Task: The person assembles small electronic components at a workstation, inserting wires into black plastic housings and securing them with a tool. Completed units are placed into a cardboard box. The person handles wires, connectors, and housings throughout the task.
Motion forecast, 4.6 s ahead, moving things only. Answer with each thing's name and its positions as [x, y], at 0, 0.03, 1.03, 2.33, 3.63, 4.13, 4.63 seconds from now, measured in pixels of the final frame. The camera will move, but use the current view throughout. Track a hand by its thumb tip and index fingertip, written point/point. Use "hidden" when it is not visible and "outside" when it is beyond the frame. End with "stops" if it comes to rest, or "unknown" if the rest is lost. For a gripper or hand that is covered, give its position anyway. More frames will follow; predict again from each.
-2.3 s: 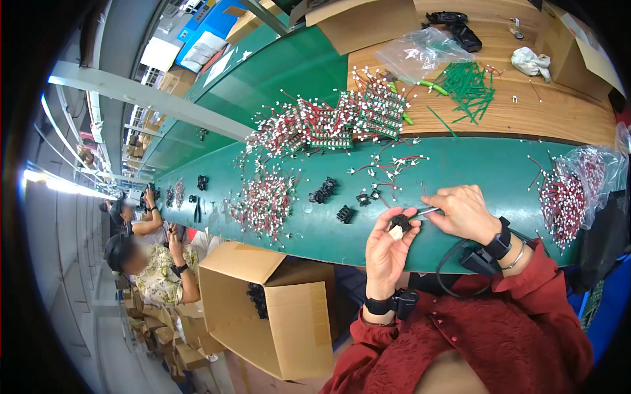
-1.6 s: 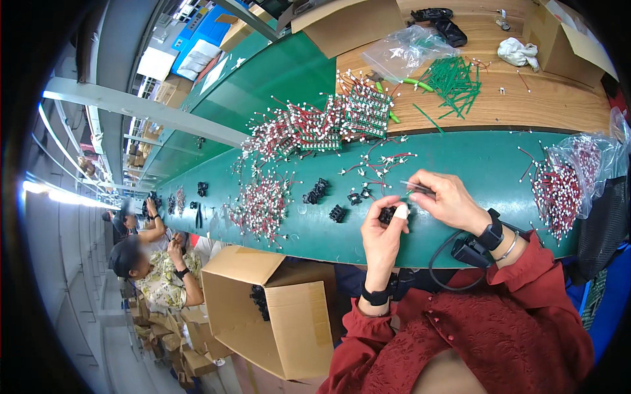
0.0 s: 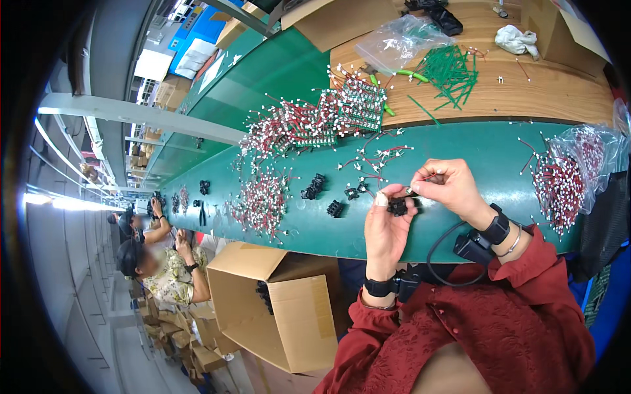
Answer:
metal tweezers: [432, 179] [433, 178] [434, 184] [431, 189] [426, 203] [427, 199] [427, 196]
small circuit board with red wire: [409, 192] [410, 191] [407, 198] [407, 201] [408, 205] [409, 203] [410, 200]
left hand: [388, 199]/[395, 188] [386, 200]/[395, 187] [385, 204]/[398, 201] [387, 213]/[395, 191] [396, 213]/[395, 193] [400, 212]/[397, 193] [403, 208]/[400, 191]
right hand: [415, 188]/[413, 184] [416, 187]/[413, 184] [414, 193]/[411, 190] [415, 201]/[411, 194] [423, 209]/[412, 203] [417, 205]/[411, 199] [418, 204]/[414, 197]

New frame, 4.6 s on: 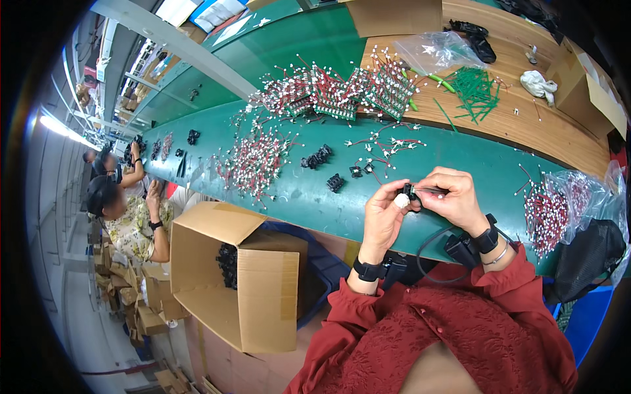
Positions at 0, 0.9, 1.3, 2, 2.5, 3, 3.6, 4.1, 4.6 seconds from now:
metal tweezers: [432, 190] [435, 180] [444, 164] [420, 200] [422, 173] [416, 179] stops
black plastic housing: [408, 191] [409, 192] [419, 176] [412, 186] [405, 182] stops
black plastic housing: hidden hidden [396, 197] [390, 193] [386, 190] [383, 193] stops
small circuit board with red wire: [414, 191] [414, 190] [424, 180] [417, 191] [412, 198] [415, 199] stops
left hand: [404, 197]/[404, 181] [406, 202]/[404, 182] [390, 192]/[402, 180] [403, 186]/[407, 177] stops
right hand: [422, 196]/[420, 188] [416, 187]/[419, 191] [428, 171]/[427, 175] [419, 203]/[415, 191] [427, 180]/[420, 168] [428, 186]/[423, 176] stops

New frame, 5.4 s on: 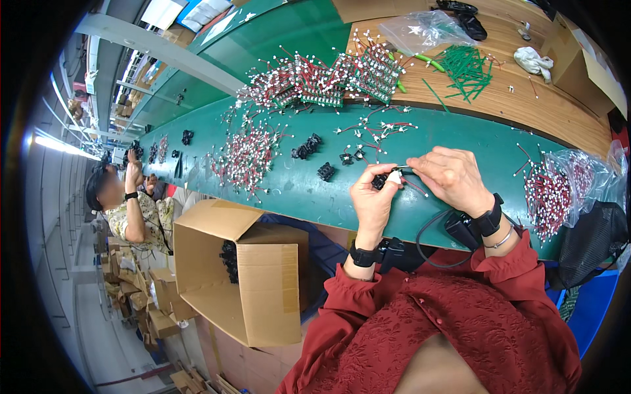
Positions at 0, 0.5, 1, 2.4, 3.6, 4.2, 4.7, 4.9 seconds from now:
metal tweezers: [406, 167] [406, 169] [413, 175] [411, 165] [416, 167] [420, 177] [418, 172] [414, 174]
black plastic housing: [398, 172] [398, 173] [403, 181] [395, 164] [396, 168] [399, 176] [360, 181] [356, 176]
small circuit board with red wire: [413, 185] [412, 186] [410, 195] [401, 162] [403, 165] [404, 176] [367, 178] [362, 174]
left hand: [394, 174]/[393, 165] [395, 175]/[394, 166] [396, 182]/[395, 174] [392, 175]/[389, 154] [389, 173]/[392, 156] [392, 179]/[397, 163] [351, 180]/[354, 169] [341, 172]/[343, 158]

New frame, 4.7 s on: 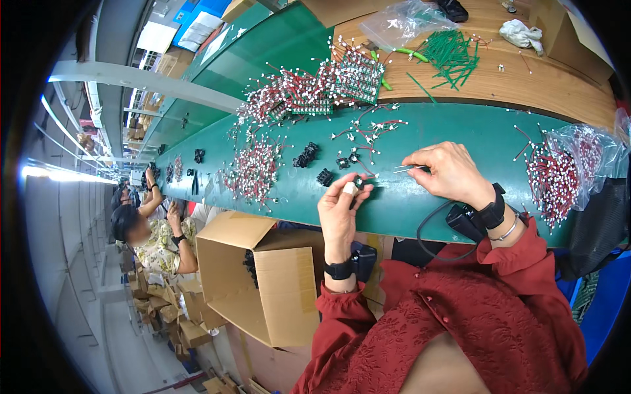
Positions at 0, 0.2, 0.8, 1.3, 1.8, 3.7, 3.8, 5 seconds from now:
metal tweezers: [412, 168] [410, 170] [411, 164] [410, 162] [411, 151] [424, 143] [424, 144] [421, 160]
small circuit board with red wire: [366, 179] [361, 175] hidden hidden hidden [365, 165] stops
small circuit board with red wire: hidden hidden hidden [369, 142] [374, 142] [408, 162] [407, 163] [402, 167]
left hand: [350, 183]/[352, 171] [341, 176]/[342, 162] [368, 155]/[360, 147] [368, 152]/[362, 153] [370, 151]/[364, 150] [392, 175]/[398, 157] [390, 175]/[397, 158] [381, 175]/[390, 162]
right hand: [414, 172]/[408, 166] [413, 174]/[408, 168] [416, 168]/[413, 163] [416, 167]/[416, 163] [416, 156]/[413, 147] [412, 158]/[409, 156] [411, 159]/[408, 158] [404, 166]/[402, 163]

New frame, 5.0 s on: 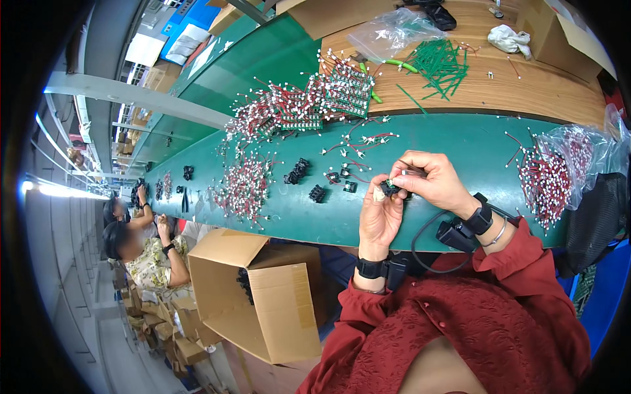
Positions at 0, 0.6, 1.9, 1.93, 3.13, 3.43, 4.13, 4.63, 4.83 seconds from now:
metal tweezers: [414, 172] [416, 170] [414, 175] [413, 175] [413, 175] [411, 179] [402, 184] [412, 166] [412, 164]
small circuit board with red wire: [395, 180] [397, 179] [397, 182] [397, 182] [397, 184] [396, 187] [386, 188] [397, 167] [401, 160]
left hand: [374, 189]/[382, 175] [373, 189]/[383, 176] [375, 191]/[382, 181] [376, 192]/[383, 181] [377, 189]/[384, 179] [377, 190]/[383, 180] [368, 193]/[373, 186] [377, 184]/[386, 179] [375, 183]/[386, 177]
right hand: [397, 179]/[395, 177] [399, 177]/[396, 174] [396, 185]/[393, 179] [396, 184]/[393, 178] [398, 184]/[395, 178] [397, 187]/[393, 182] [390, 191]/[385, 184] [396, 171]/[394, 176] [397, 165]/[394, 171]

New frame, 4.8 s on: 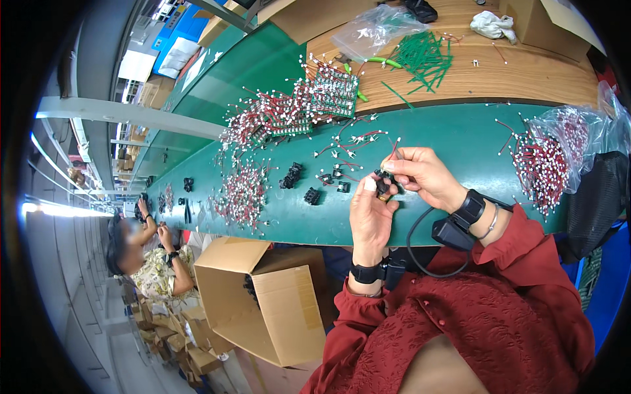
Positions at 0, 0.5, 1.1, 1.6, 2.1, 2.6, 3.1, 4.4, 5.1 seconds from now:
metal tweezers: [402, 160] [397, 163] [398, 168] [403, 169] [404, 178] [388, 168] [386, 177] [381, 186] [383, 188]
black plastic housing: [383, 179] [377, 181] [378, 189] [378, 179] [379, 176] [382, 181] [376, 191] stops
small circuit board with red wire: [390, 157] [380, 176] [383, 183] [385, 173] [386, 199] [385, 203] [379, 212] stops
left hand: [367, 181]/[377, 174] [376, 184]/[368, 168] [380, 194]/[372, 178] [381, 186]/[369, 165] [373, 181]/[372, 170] [375, 184]/[374, 173] [368, 194]/[366, 184] [367, 198]/[364, 190] [369, 193]/[367, 190]
right hand: [386, 162]/[385, 168] [383, 173]/[382, 172] [385, 183]/[388, 184] [386, 176]/[386, 176] [396, 186]/[387, 174] [398, 171]/[392, 164] [397, 183]/[386, 178] [394, 189]/[380, 185] [393, 193]/[385, 186]

